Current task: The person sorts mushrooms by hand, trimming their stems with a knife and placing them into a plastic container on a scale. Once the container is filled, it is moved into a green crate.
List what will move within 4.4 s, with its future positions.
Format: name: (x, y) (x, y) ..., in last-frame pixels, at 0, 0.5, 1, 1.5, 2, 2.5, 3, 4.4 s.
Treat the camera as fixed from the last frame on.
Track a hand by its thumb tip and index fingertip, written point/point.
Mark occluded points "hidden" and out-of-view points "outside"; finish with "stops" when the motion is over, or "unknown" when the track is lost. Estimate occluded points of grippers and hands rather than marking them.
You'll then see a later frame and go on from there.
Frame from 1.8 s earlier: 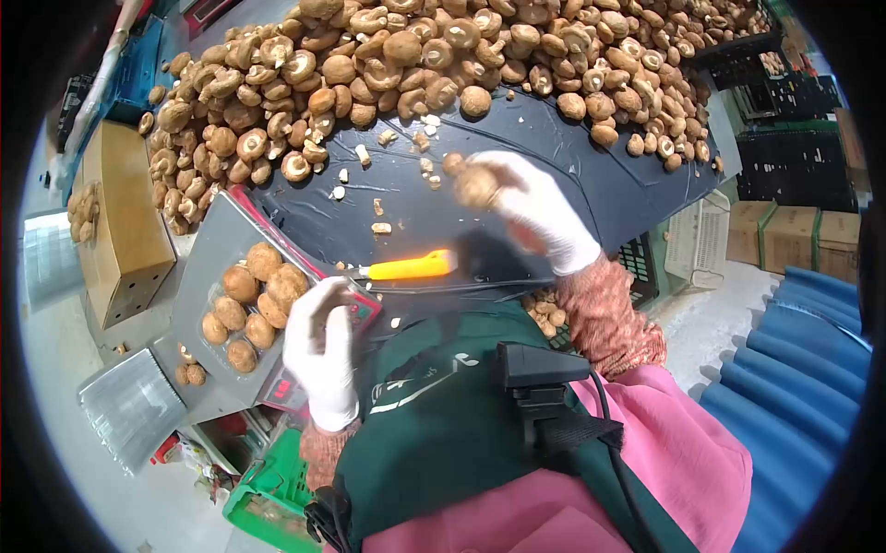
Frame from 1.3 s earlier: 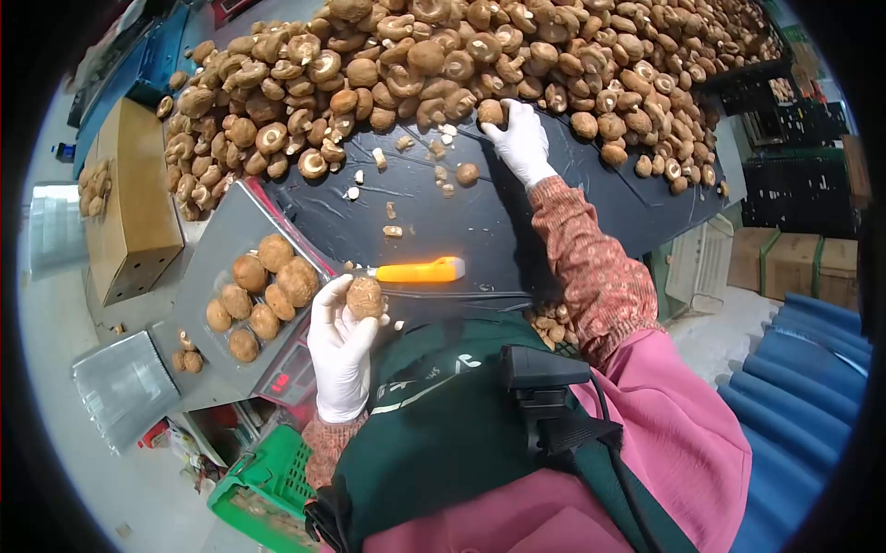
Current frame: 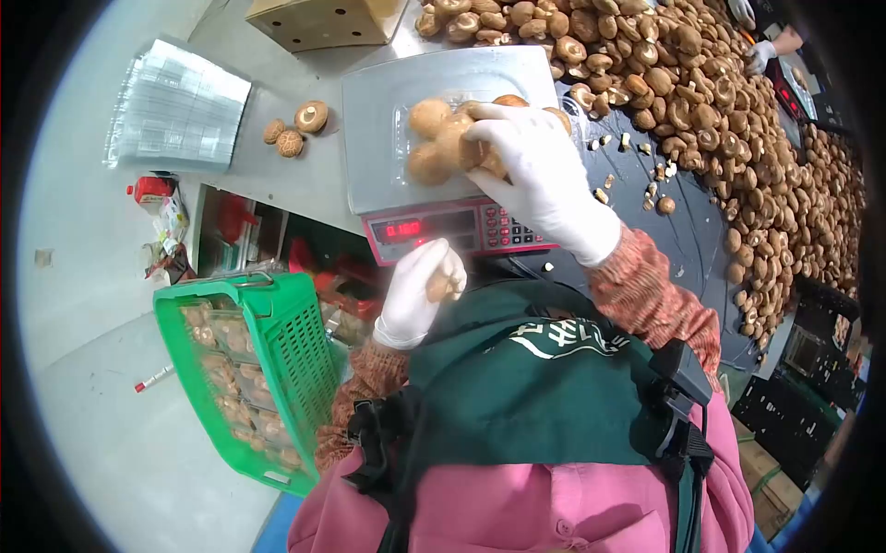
small brown mushroom: (440, 285) (343, 269) (351, 253) (401, 227) (409, 217) (302, 102) (269, 30) (595, 241)
clear plastic tray of mushrooms: (478, 138) (478, 138) (478, 138) (478, 138) (488, 146) (390, 22) outside outside
left hand: (437, 243)/(440, 272) (323, 232)/(338, 255) (338, 213)/(352, 238) (404, 190)/(415, 196) (401, 183)/(412, 191) (291, 70)/(298, 76) (254, 8)/(266, 9) (254, 301)/(221, 293)
right hand: (476, 165)/(476, 143) (639, 148)/(636, 129) (648, 177)/(644, 162) (589, 59)/(568, 58) (577, 152)/(580, 154) (483, 7)/(488, 13) outside (596, 192)/(573, 190)

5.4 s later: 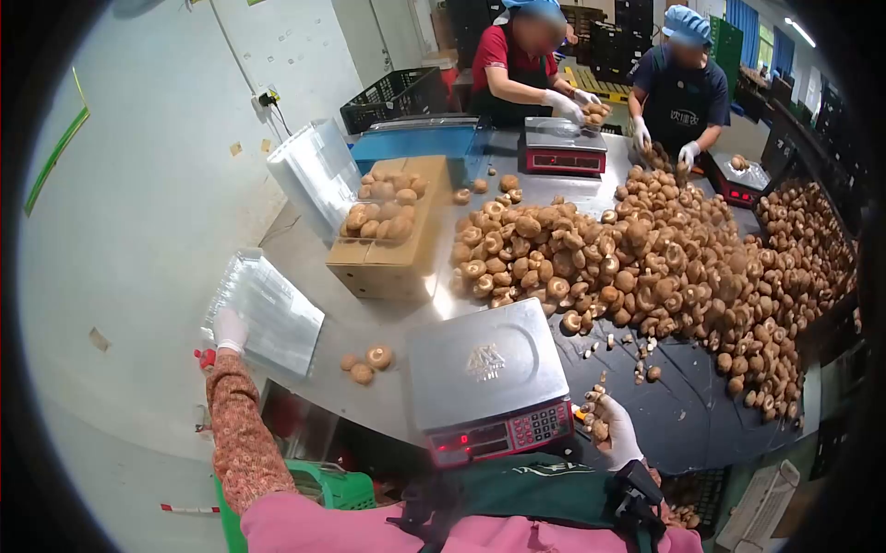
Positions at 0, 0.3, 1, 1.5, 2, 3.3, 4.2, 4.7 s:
small brown mushroom: (599, 429) (602, 431) (562, 393) (534, 365) stops
clear plastic tray: (266, 311) (271, 311) (494, 370) (502, 370) (485, 370) stops
left hand: (238, 319)/(235, 317) (234, 309)/(233, 310) (485, 407)/(492, 402) (515, 401)/(517, 379) (661, 385)/(673, 370) (724, 455)/(728, 449) (736, 375)/(733, 400) (739, 366)/(740, 392)
right hand: (602, 395)/(590, 398) (608, 394)/(592, 394) (541, 379)/(544, 362) (711, 404)/(718, 393) (777, 383)/(787, 379) (755, 435)/(753, 428) (764, 410)/(773, 402) (777, 406)/(775, 400)

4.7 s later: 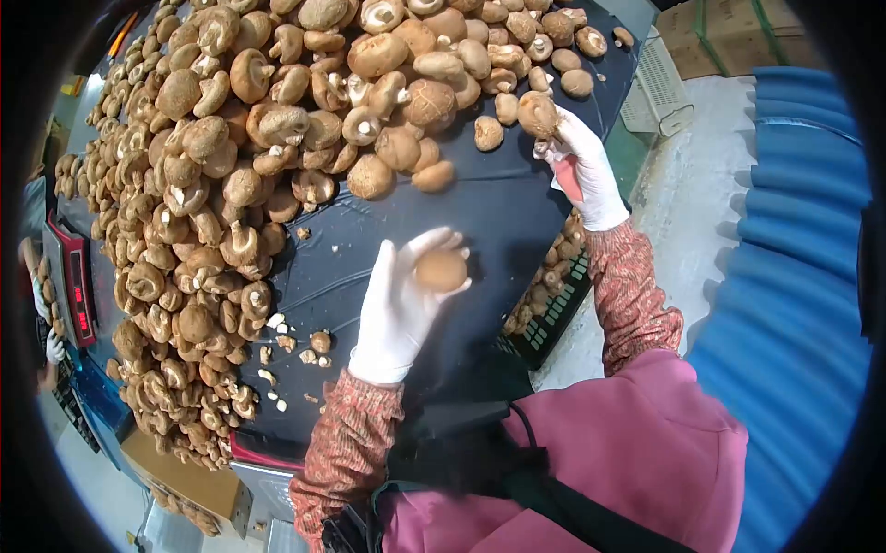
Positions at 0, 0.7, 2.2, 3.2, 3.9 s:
brown mushroom: (440, 270) (446, 295) (404, 432) (304, 517) hidden
oval brown mushroom: (537, 115) (410, 285) (366, 432) (319, 513) (312, 538)
brown mushroom: (576, 83) (591, 88) (577, 233) (297, 509) (298, 516)
brown mushroom: hidden hidden (572, 158) (297, 514) (303, 520)
left hand: (381, 238)/(445, 232) (378, 257)/(433, 256) (321, 425)/(374, 418) (298, 525)/(301, 514) (323, 524)/(301, 529)
right hand: (564, 120)/(546, 104) (598, 86)/(595, 71) (621, 157)/(524, 158) (303, 509)/(278, 512) (291, 516)/(274, 516)

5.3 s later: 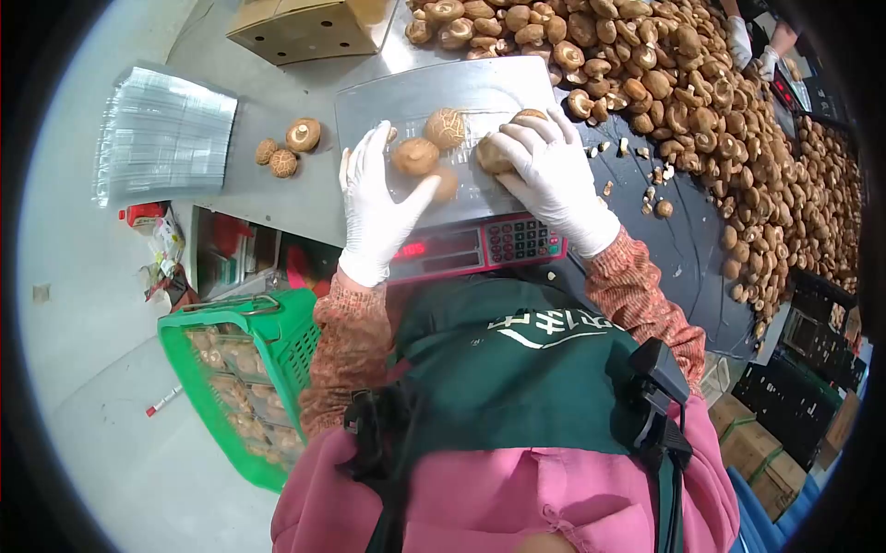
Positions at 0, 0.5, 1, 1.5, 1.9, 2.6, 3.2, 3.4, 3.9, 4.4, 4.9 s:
cracked-cap brown mushroom: hidden hidden hidden hidden (764, 207) (747, 218) (734, 199) (737, 197) (731, 197) (737, 208) (733, 211)
round brown mushroom: hidden hidden hidden hidden hidden (772, 204) (762, 181) (772, 195) (735, 202) (744, 215) (740, 213)
brown mushroom: hidden hidden hidden hidden hidden hidden hidden hidden (783, 190) (784, 196) (726, 189)
left hand: (435, 182)/(388, 125) (501, 180)/(487, 104) (504, 178)/(516, 129) (542, 157)/(545, 101) (700, 206)/(717, 182) (754, 229)/(751, 208) (738, 205)/(731, 189) (741, 200)/(733, 189) (728, 163)/(729, 187) (743, 197)/(734, 192) (739, 183)/(729, 197)
right hand: (502, 168)/(498, 141) (506, 156)/(507, 125) (643, 247)/(649, 234) (727, 265)/(728, 257) (763, 215)/(767, 212) (744, 236)/(755, 224) (749, 187)/(761, 181) (768, 204)/(761, 198) (751, 216)/(765, 204) (794, 214)/(783, 190) (769, 180)/(786, 179)

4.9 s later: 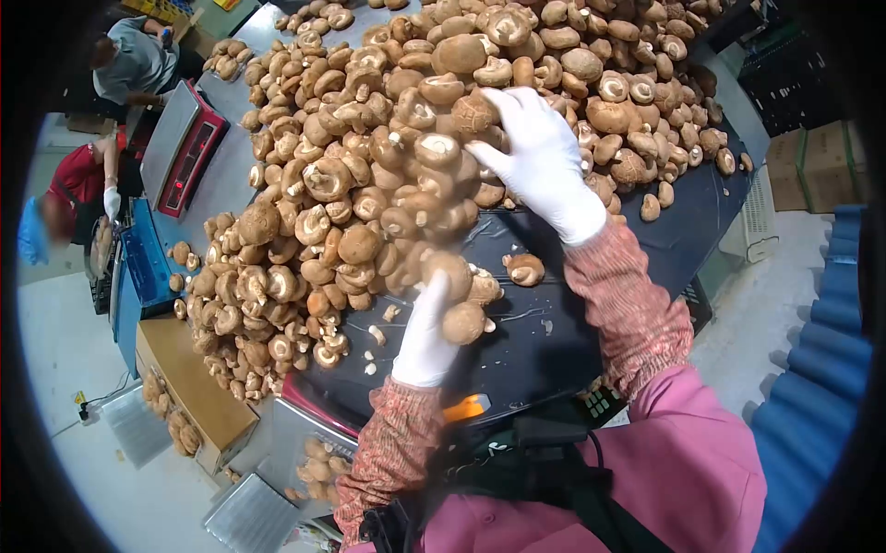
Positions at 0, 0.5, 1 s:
cracked-cap brown mushroom: (478, 288) (457, 368) (448, 480)
round brown mushroom: (462, 322) (439, 411) (430, 513)
brown mushroom: (446, 275) (416, 356) (414, 464)
large brown mushroom: (475, 113) (511, 167) (409, 456)
left hand: (433, 272)/(465, 265) (398, 358)/(444, 338) (391, 471)/(435, 461)
right hand: (474, 146)/(488, 94) (567, 171)/(514, 147) (465, 469)/(406, 420)

